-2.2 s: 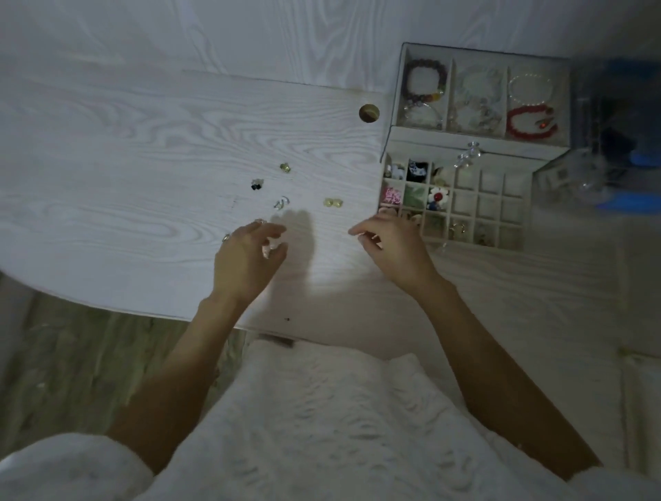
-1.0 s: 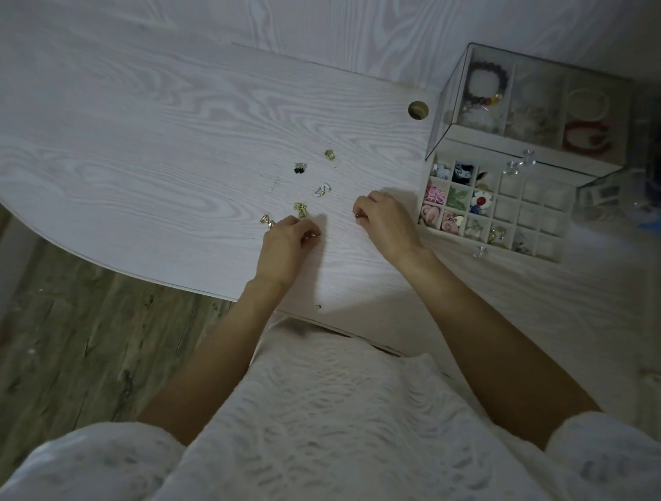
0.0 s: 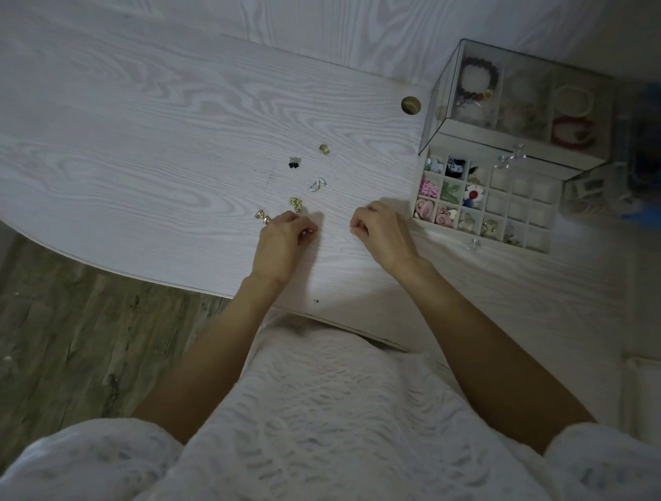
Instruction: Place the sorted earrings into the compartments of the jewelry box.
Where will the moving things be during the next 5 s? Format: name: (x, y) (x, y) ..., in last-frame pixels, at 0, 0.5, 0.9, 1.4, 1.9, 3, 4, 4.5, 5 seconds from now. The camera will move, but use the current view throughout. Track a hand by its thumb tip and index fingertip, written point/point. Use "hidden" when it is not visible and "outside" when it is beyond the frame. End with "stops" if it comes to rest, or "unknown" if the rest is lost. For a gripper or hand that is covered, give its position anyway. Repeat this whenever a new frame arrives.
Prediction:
round gold earring pair: (356, 227) (358, 232) (519, 228) (527, 210) hidden (513, 212) stops
small silver earring pair: (307, 232) (321, 235) (463, 212) hidden hidden (491, 207) stops
textured gold earring pair: (295, 204) (295, 204) (295, 204) (295, 204) (295, 204) (294, 201) (290, 205) (306, 202) (371, 197)
curved silver earring pair: (317, 184) (317, 184) (317, 184) (317, 184) (317, 184) (321, 187) (305, 189) (358, 224) (521, 236)
left hand: (310, 233)/(313, 229) (324, 236)/(328, 231) (461, 218)/(466, 211) (494, 203)/(496, 199) (467, 200)/(460, 201) (297, 204)/(299, 201) (297, 202)/(295, 197) (312, 206)/(314, 202) (499, 197)/(502, 193)
right hand: (356, 226)/(354, 223) (366, 233)/(360, 226) (522, 228)/(521, 221) (530, 210)/(527, 199) (518, 207)/(509, 198) (327, 187)/(326, 181) (305, 192)/(300, 189) (357, 225)/(352, 224) (514, 236)/(517, 231)

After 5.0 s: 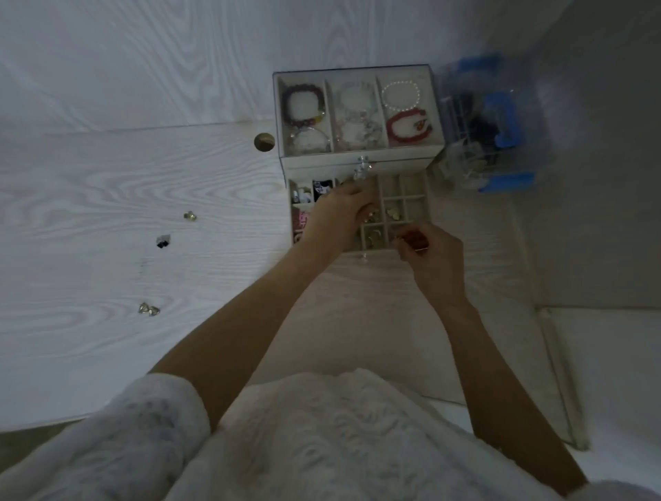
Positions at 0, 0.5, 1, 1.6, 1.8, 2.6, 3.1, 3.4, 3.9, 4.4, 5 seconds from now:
textured gold earring pair: (254, 247) (316, 218) (372, 192) stops
curved silver earring pair: (403, 239) (415, 222) (418, 215) (414, 210) stops
black and silver earring pair: (163, 242) (163, 242) (163, 242) (163, 242) (163, 242) (176, 243) (304, 237) (374, 212) (394, 185) stops
small yellow-gold earring pair: (190, 216) (190, 216) (190, 216) (190, 216) (190, 216) (216, 243) (405, 216) (407, 204) (410, 187) stops
left hand: (368, 209)/(371, 204) (378, 204)/(378, 187) (375, 236)/(369, 208) (172, 258)/(161, 243) (163, 256)/(147, 229) (173, 246)/(178, 239) (301, 241)/(308, 233) (371, 214)/(377, 209) (380, 190)/(392, 183) (324, 238)/(325, 233) (151, 311)/(149, 293)
right hand: (396, 241)/(397, 235) (411, 221)/(411, 216) (418, 214)/(413, 210) (237, 237)/(226, 227) (192, 219)/(181, 197) (222, 238)/(216, 242) (405, 218)/(403, 212) (418, 199)/(414, 192) (429, 240)/(428, 226) (400, 243)/(394, 233) (170, 312)/(166, 293)

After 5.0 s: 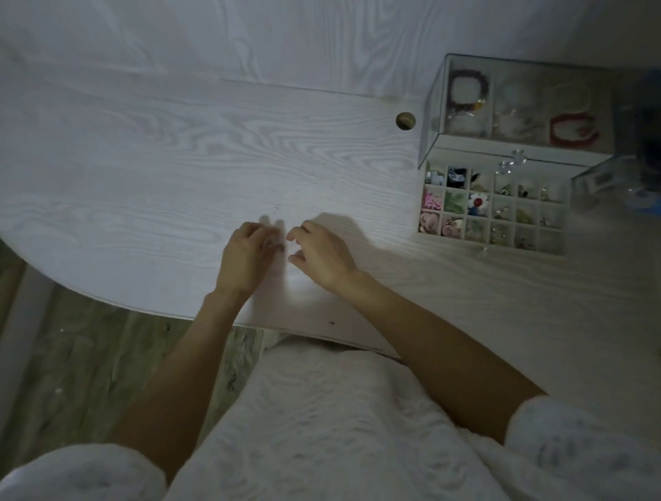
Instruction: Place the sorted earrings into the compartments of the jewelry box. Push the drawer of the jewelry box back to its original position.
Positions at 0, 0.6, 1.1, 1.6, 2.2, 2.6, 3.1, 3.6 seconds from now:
jewelry box drawer: (492, 209) (492, 209) (492, 209) (492, 209) (492, 209) (491, 207) (491, 180) (490, 170)
gold bow earring: (268, 245) (302, 243) (482, 247) (585, 245) (587, 236) (589, 229) (589, 229) hidden
gold bow earring: (279, 248) (334, 261) (565, 253) (587, 249) (590, 240) (593, 232) (593, 232) hidden
left hand: (273, 248)/(274, 232) (300, 247)/(302, 241) (467, 248)/(472, 241) (564, 238)/(568, 229) (495, 243)/(504, 238) (425, 238)/(415, 206) (429, 200)/(418, 173) (434, 156)/(422, 132)
right hand: (293, 253)/(291, 236) (342, 269)/(343, 272) (547, 252)/(554, 244) (560, 250)/(556, 239) (566, 254)/(562, 247) (523, 272)/(539, 254) (503, 242)/(525, 217) (500, 209)/(517, 176)

